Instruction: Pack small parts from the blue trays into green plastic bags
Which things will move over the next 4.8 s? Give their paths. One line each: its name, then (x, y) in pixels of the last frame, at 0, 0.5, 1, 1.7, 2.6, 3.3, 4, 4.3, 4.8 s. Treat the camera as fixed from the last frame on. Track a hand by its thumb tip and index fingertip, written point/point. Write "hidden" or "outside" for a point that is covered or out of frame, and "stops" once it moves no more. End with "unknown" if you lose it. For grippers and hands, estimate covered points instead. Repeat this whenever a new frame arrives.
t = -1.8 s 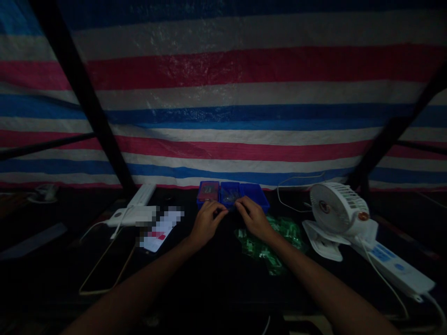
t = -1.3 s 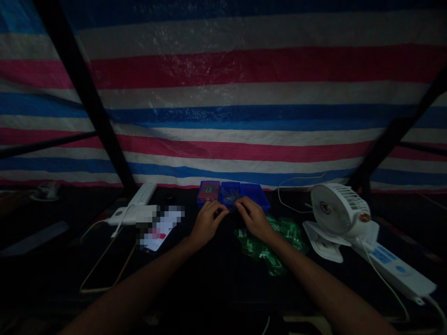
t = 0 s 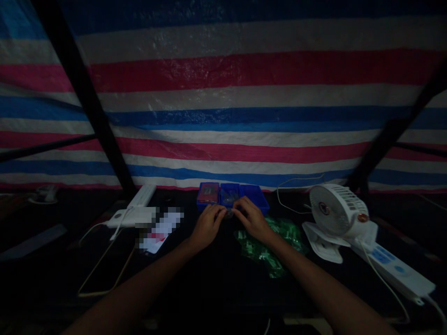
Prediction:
small clear plastic bag: (229, 212) (231, 211) (229, 208) (229, 205) (229, 209) (231, 199) stops
left hand: (225, 212)/(228, 214) (226, 214)/(226, 214) (225, 212)/(226, 216) (223, 212)/(225, 209) (225, 213)/(226, 214) (222, 210)/(222, 206) (224, 214)/(227, 210) (225, 214)/(228, 207) (228, 218)/(231, 213)
right hand: (235, 210)/(234, 212) (236, 210)/(237, 211) (236, 209)/(232, 209) (237, 209)/(234, 205) (234, 211)/(234, 210) (242, 205)/(234, 202) (238, 206)/(235, 195) (238, 207)/(235, 195) (250, 193)/(243, 192)

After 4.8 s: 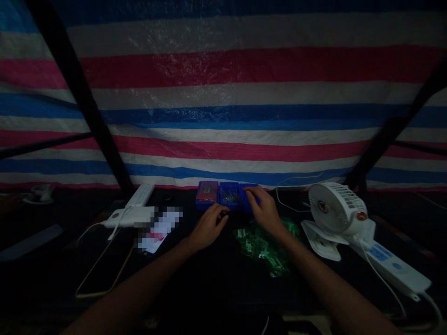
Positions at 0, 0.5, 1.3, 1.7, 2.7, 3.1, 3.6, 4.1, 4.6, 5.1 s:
pile of green plastic bags: (268, 246) (263, 243) (235, 238) (231, 236) (235, 242) stops
small green plastic bag: hidden hidden hidden (236, 216) (252, 197) (252, 196) (239, 202) (230, 211) (228, 207) (227, 208)
left hand: (227, 217)/(230, 212) (231, 220)/(233, 214) (230, 222)/(235, 218) (221, 214)/(227, 214) (223, 214)/(229, 206) (224, 214)/(228, 206) (225, 214)/(229, 207) (226, 213)/(226, 210) (221, 210)/(224, 202) (223, 214)/(226, 204)
right hand: (249, 192)/(242, 191) (274, 269)/(264, 226) (236, 247)/(231, 223) (235, 221)/(231, 221) (252, 194)/(248, 197) (251, 194)/(247, 197) (241, 203)/(237, 200) (234, 210)/(230, 209) (240, 209)/(232, 206) (236, 214)/(231, 206)

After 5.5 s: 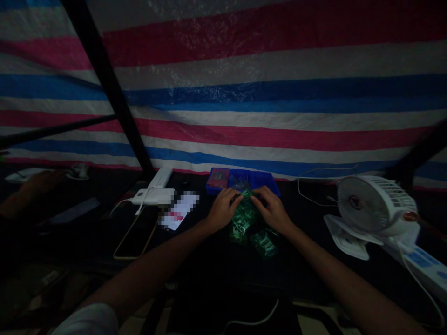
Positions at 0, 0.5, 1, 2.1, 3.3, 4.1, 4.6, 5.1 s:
small green plastic bag: (245, 195) (245, 193) (245, 195) (246, 192) (263, 190) hidden hidden hidden
small green plastic bag: hidden hidden hidden hidden (241, 208) (246, 198) stops
left hand: (242, 198)/(243, 199) (240, 197)/(242, 196) (240, 199)/(244, 195) (241, 196)/(242, 202) (248, 209)/(248, 204) (240, 197)/(241, 192) stops
right hand: (253, 199)/(252, 197) (256, 200)/(251, 197) (254, 198)/(252, 198) (255, 197)/(253, 196) (271, 187)/(268, 180) (253, 198)/(252, 196) (256, 197)/(256, 192) (255, 200)/(253, 195)

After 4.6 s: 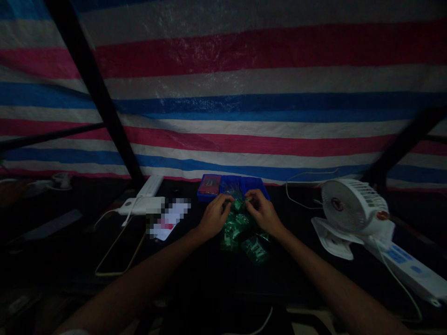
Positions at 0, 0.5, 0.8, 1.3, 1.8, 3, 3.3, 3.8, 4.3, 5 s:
left hand: (230, 205)/(234, 203) (231, 207)/(234, 200) (233, 205)/(233, 205) (235, 207)/(235, 206) (233, 205)/(236, 200) (230, 203)/(230, 200) (231, 204)/(232, 202) (231, 203)/(230, 206) (228, 203)/(231, 192) (232, 203)/(231, 208)
right hand: (247, 203)/(246, 198) (245, 206)/(243, 201) (245, 203)/(243, 204) (243, 207)/(243, 201) (245, 203)/(247, 195) (244, 203)/(244, 206) (244, 203)/(244, 202) stops

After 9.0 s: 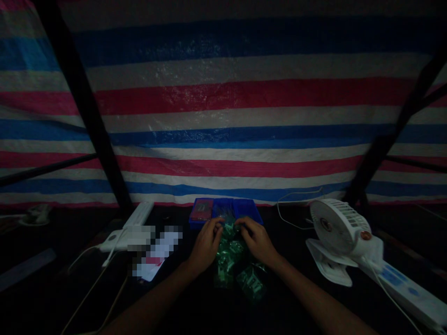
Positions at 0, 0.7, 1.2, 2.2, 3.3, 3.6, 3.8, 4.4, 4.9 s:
small green plastic bag: (229, 226) (229, 226) (230, 228) (231, 229) (247, 216) (245, 218) (243, 219) hidden hidden
left hand: (221, 229)/(224, 222) (222, 229)/(225, 222) (223, 228)/(228, 226) (224, 231)/(226, 229) (230, 239)/(231, 239) (236, 248)/(233, 237) (238, 252)/(234, 242) (236, 251)/(242, 246) (238, 254)/(237, 248)
right hand: (242, 228)/(235, 227) (240, 230)/(236, 228) (240, 227)/(238, 227) (241, 227)/(239, 224) (254, 214)/(251, 209) (252, 216)/(249, 212) (250, 217)/(247, 214) (247, 220)/(243, 219) (246, 221)/(242, 220)

